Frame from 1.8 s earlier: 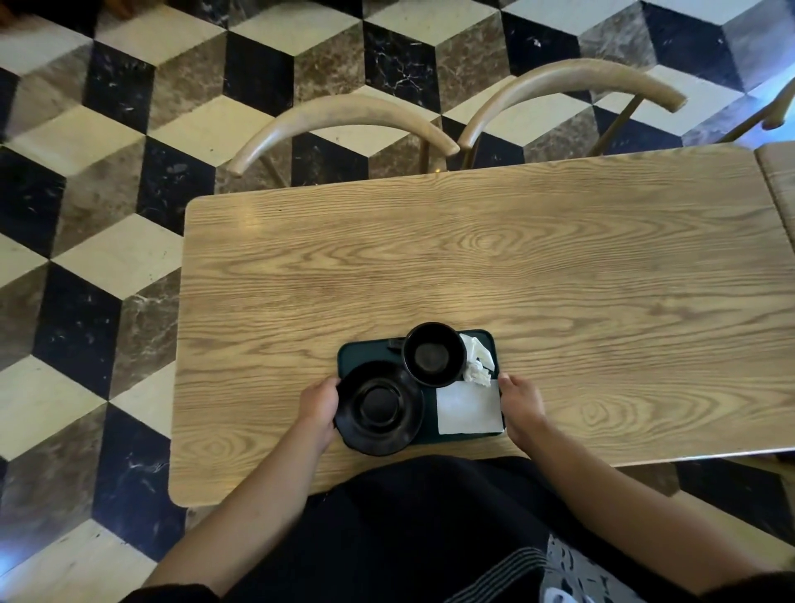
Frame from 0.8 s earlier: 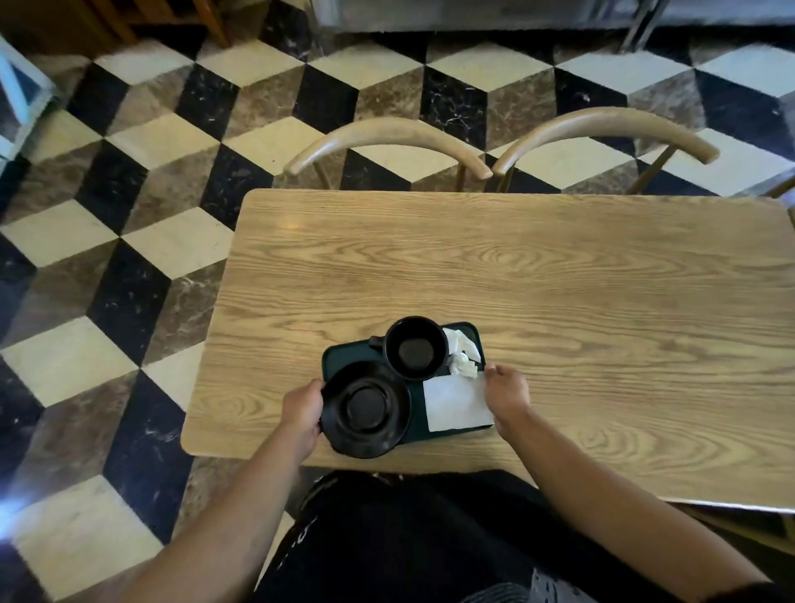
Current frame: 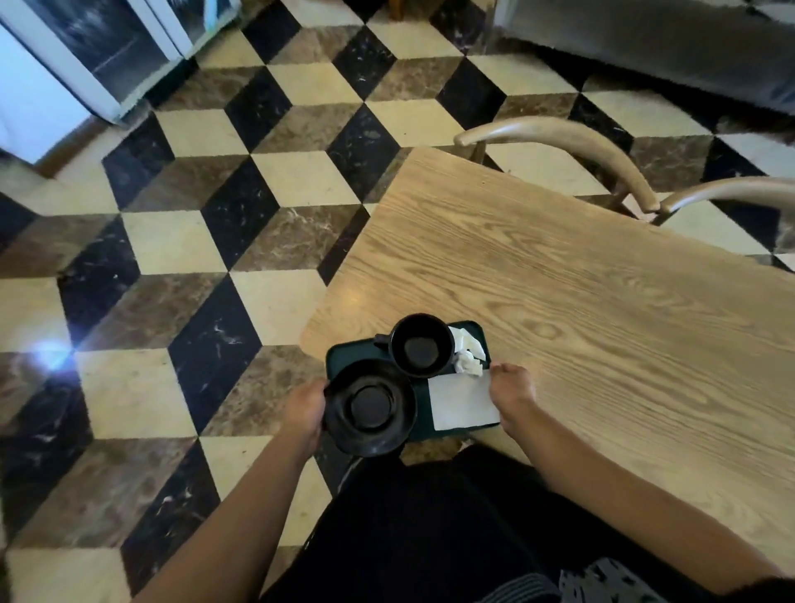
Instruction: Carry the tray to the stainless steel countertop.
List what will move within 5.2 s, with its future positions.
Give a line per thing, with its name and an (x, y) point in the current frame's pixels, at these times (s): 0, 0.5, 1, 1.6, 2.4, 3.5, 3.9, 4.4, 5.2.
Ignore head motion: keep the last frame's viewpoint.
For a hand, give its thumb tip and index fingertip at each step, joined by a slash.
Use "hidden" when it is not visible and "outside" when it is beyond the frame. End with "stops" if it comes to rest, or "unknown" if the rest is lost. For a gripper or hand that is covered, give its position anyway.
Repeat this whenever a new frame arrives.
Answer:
dark green tray with cup, saucer and napkins: (412, 383) (293, 421) (212, 425) (153, 328) (198, 215) (301, 97) (338, 56) (381, 14) outside
left hand: (325, 388)/(336, 394) (205, 453)/(206, 457) (119, 474)/(123, 480) (66, 369)/(72, 375) unknown
right hand: (488, 367)/(478, 368) (372, 380)/(368, 385) (277, 368)/(271, 374) (223, 284)/(210, 287) (254, 192)/(259, 198) (356, 105)/(357, 114) (387, 71)/(380, 62) (429, 32)/(420, 21) outside

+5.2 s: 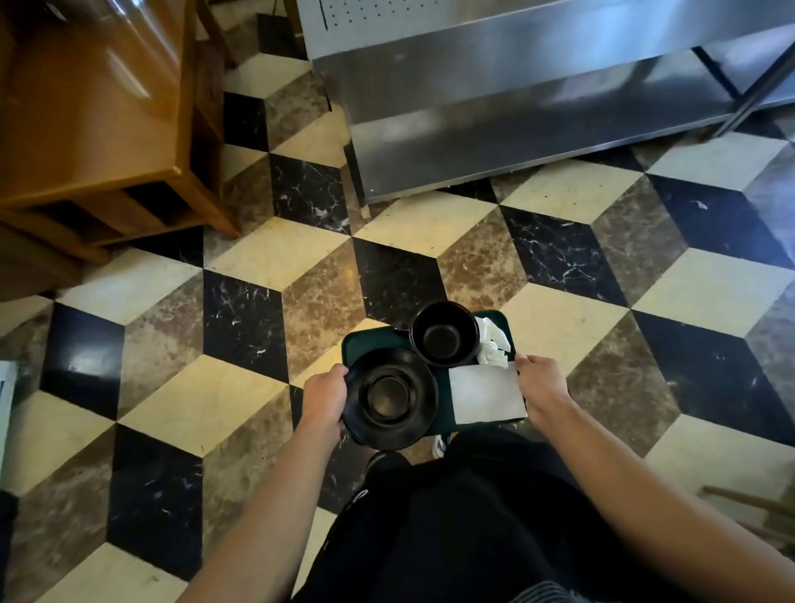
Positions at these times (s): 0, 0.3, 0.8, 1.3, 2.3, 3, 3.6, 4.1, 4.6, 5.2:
dark green tray with cup, saucer and napkins: (432, 377) (441, 287) (430, 177) (420, 90) (414, 3) outside (418, 2) (419, 1) stops
left hand: (344, 364)/(353, 374) (359, 283)/(366, 289) (357, 162)/(364, 165) (349, 73)/(356, 85) outside outside outside outside/(369, 1) (366, 2)/(371, 5) (377, 19)/(366, 22)
right hand: (519, 353)/(508, 371) (521, 264)/(507, 278) (503, 155)/(491, 171) (490, 75)/(480, 94) outside outside outside/(468, 7) outside outside outside

